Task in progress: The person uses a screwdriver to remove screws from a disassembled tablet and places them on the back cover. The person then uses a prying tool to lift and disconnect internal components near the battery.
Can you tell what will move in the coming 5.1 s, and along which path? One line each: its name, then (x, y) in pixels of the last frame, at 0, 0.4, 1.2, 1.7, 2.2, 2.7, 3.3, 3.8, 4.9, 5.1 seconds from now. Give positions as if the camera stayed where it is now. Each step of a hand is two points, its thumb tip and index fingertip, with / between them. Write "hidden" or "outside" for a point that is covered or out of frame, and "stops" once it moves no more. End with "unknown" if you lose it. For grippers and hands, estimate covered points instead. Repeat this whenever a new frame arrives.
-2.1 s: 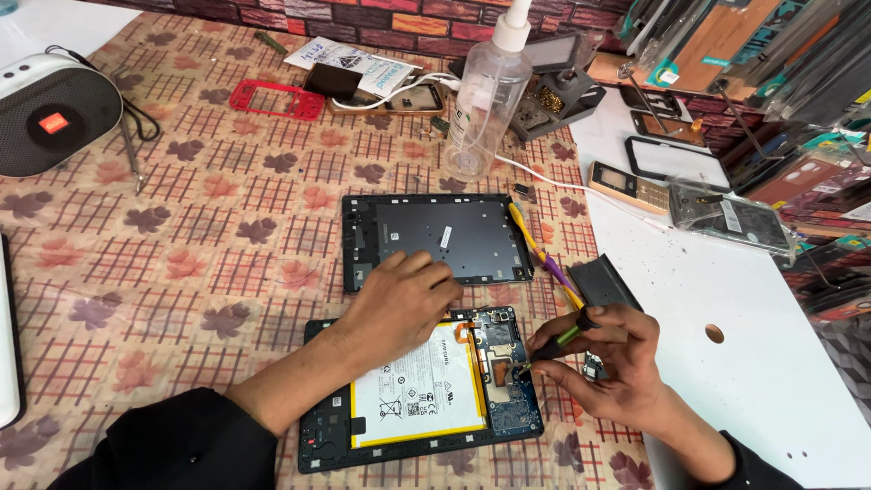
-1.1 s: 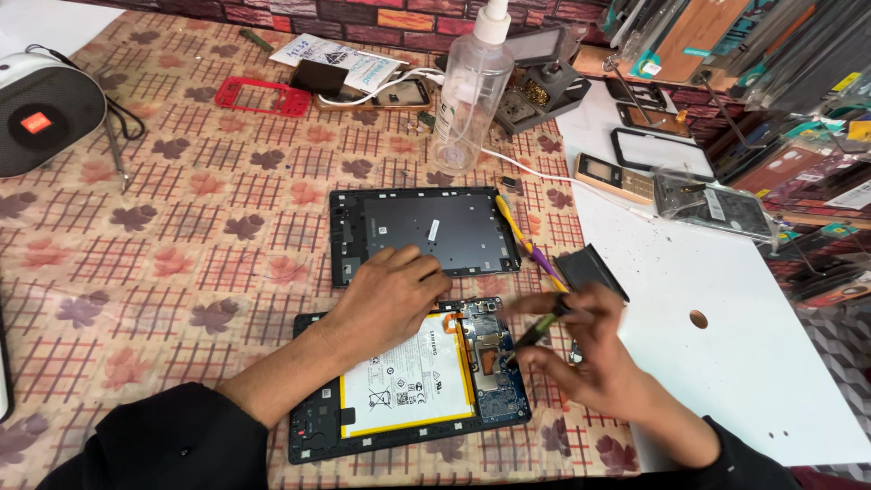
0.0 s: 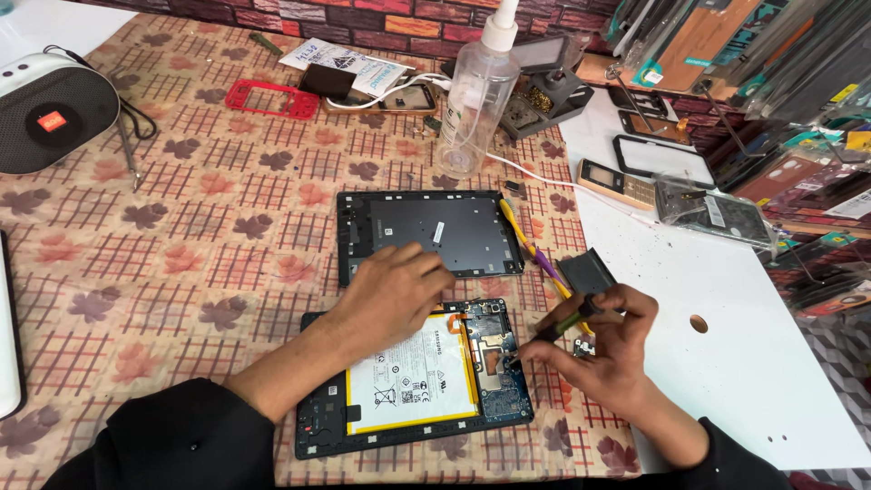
black and green precision screwdriver: (563, 324) (630, 251) (609, 336) (603, 301) (548, 278) (519, 282) (550, 319) (555, 308) (523, 301) (530, 320)
small black and silver shield bracket: (584, 350) (584, 350) (590, 363) (564, 312) (519, 304) (502, 318) (496, 325) (493, 344) (484, 344) (479, 347)
left hand: (434, 295)/(441, 286) (419, 259)/(427, 253) (340, 200)/(352, 192) (448, 331)/(465, 313) (451, 336)/(462, 321) stops
right hand: (538, 338)/(594, 296) (617, 256)/(627, 222) (602, 389)/(584, 328) (576, 327)/(559, 312) (536, 306)/(530, 295) (511, 308)/(498, 292) (533, 341)/(529, 328) (519, 344)/(513, 331) (514, 318)/(499, 322) (503, 357)/(495, 335)

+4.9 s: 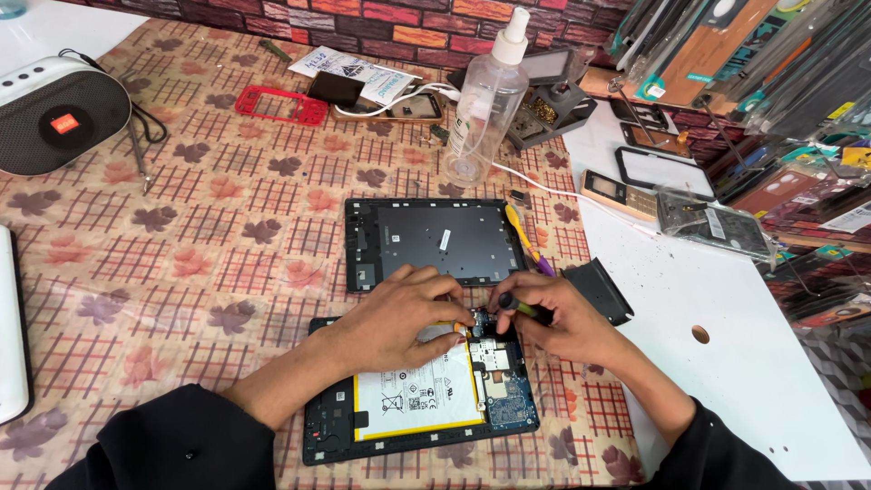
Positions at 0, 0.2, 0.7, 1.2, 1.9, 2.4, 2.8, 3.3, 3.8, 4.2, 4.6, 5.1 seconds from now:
black and green precision screwdriver: (525, 309) (532, 328) (510, 335) (509, 329) (518, 339) (532, 340) (535, 334) (534, 275) (533, 264) (537, 280) (545, 266) (522, 215)
small black and silver shield bracket: (491, 351) (487, 354) (478, 336) (482, 333) (489, 325) (487, 329) (490, 327) (492, 330) (497, 329) stops
left hand: (456, 347)/(466, 329) (456, 347)/(465, 330) (457, 346)/(465, 321) (453, 346)/(465, 322) (463, 396)/(460, 369) (467, 417)/(467, 388) (461, 394)/(481, 362) (466, 400)/(479, 367) (469, 384)/(482, 363) (468, 382)/(481, 362) (469, 347)/(472, 343) (429, 273)/(433, 265)
right hand: (516, 326)/(501, 330) (504, 365)/(497, 343) (496, 357)/(488, 325) (504, 349)/(489, 326) (521, 356)/(489, 338) (542, 350)/(520, 342) (537, 348)/(515, 335) (541, 313)/(536, 221) (516, 292)/(551, 232) (514, 306)/(559, 257) (522, 295)/(568, 237) (507, 242)/(551, 183)

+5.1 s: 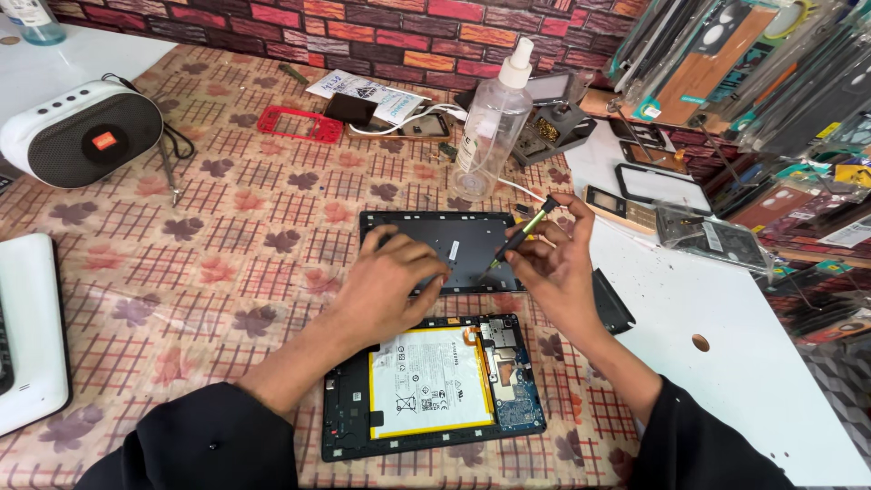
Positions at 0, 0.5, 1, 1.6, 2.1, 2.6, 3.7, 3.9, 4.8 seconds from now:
black and green precision screwdriver: (525, 229) (517, 232) (550, 256) (542, 269) (541, 270) (547, 271) (512, 278) (515, 285) (507, 270)
left hand: (436, 285)/(440, 277) (463, 335)/(465, 322) (475, 357)/(481, 337) (472, 373)/(477, 346) (475, 374)/(478, 347) (472, 373)/(480, 345) (472, 373)/(476, 352) (473, 376)/(476, 353) (478, 383)/(473, 353)
right hand: (511, 255)/(553, 198) (503, 259)/(541, 203) (532, 280)/(580, 220) (524, 294)/(571, 232) (523, 295)/(569, 234) (530, 297)/(579, 236) (503, 304)/(526, 256) (502, 306)/(529, 265) (507, 290)/(526, 244)

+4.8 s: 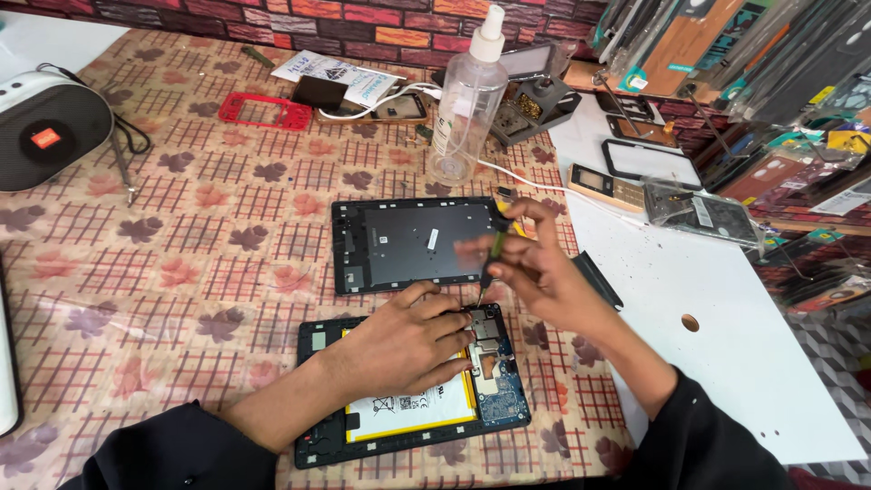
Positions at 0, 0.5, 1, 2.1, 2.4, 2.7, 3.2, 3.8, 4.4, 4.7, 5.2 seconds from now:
black and green precision screwdriver: (493, 255) (510, 268) (492, 263) (495, 224) (490, 229) (506, 231) (524, 275) (515, 283) (519, 276) stops
left hand: (467, 371)/(461, 340) (467, 372)/(459, 344) (461, 403)/(474, 370) (458, 394)/(473, 362) (460, 386)/(469, 357) (453, 392)/(468, 361) (447, 393)/(464, 361) (446, 394)/(463, 360) (447, 393)/(464, 357) (447, 392)/(464, 356) (448, 388)/(469, 332)
right hand: (493, 275)/(511, 227) (481, 278)/(524, 232) (485, 285)/(504, 246) (480, 249)/(526, 200) (474, 254)/(518, 204) (489, 256)/(537, 200) (507, 306)/(554, 242) (500, 312)/(543, 247) stops

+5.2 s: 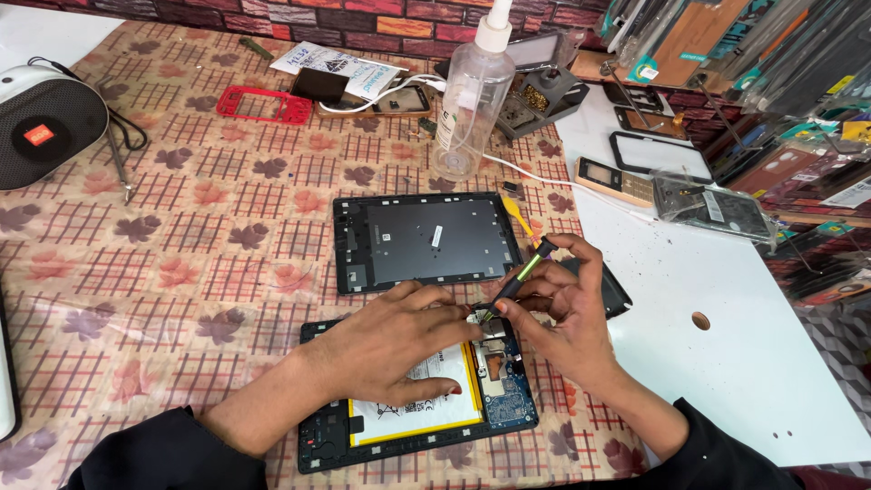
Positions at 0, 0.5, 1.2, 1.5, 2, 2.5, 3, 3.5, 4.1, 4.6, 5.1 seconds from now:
black and green precision screwdriver: (520, 274) (539, 270) (518, 291) (519, 292) (519, 292) (523, 291) (521, 291) (523, 291) (512, 301) (500, 302) (487, 314)
left hand: (452, 389)/(473, 332) (451, 379)/(472, 345) (452, 378)/(465, 335) (452, 379)/(465, 338) (454, 379)/(466, 337) (452, 378)/(467, 336) (451, 380)/(464, 348) (452, 374)/(462, 332) (443, 330)/(443, 309) (447, 355)/(457, 328) (448, 358)/(457, 330)
right hand: (505, 307)/(548, 240) (519, 298)/(571, 235) (505, 319)/(552, 256) (505, 321)/(551, 262) (507, 319)/(553, 255) (511, 315)/(558, 254) (510, 317)/(555, 256) (508, 320)/(554, 263) (487, 319)/(528, 274) (482, 331)/(522, 293) (491, 340)/(506, 300)

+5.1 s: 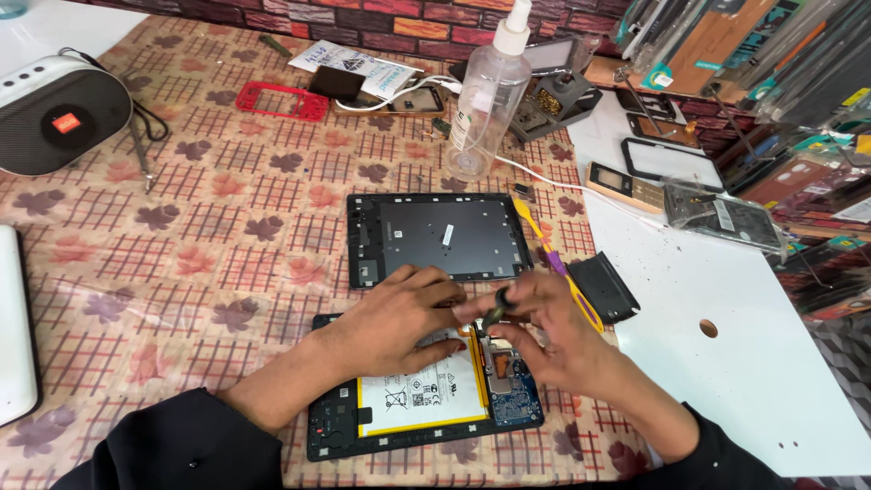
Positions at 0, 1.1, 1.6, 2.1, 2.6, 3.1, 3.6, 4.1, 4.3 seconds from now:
black and green precision screwdriver: (495, 312) (508, 298) (526, 294) (507, 297) (503, 288) (511, 272) (495, 206) stops
left hand: (454, 355)/(463, 327) (454, 352)/(466, 324) (454, 353)/(464, 323) (408, 250)/(415, 243) (415, 256)/(421, 250) (430, 269)/(433, 264) (431, 279)/(432, 272) (434, 281)/(432, 280) (437, 286)/(435, 282)
right hand: (498, 338)/(515, 298) (494, 325)/(530, 287) (499, 317)/(548, 269) (503, 327)/(528, 279) (496, 318)/(514, 255) (506, 293)/(533, 237) (484, 231)/(517, 178) (483, 228)/(516, 178) (485, 226)/(523, 176)

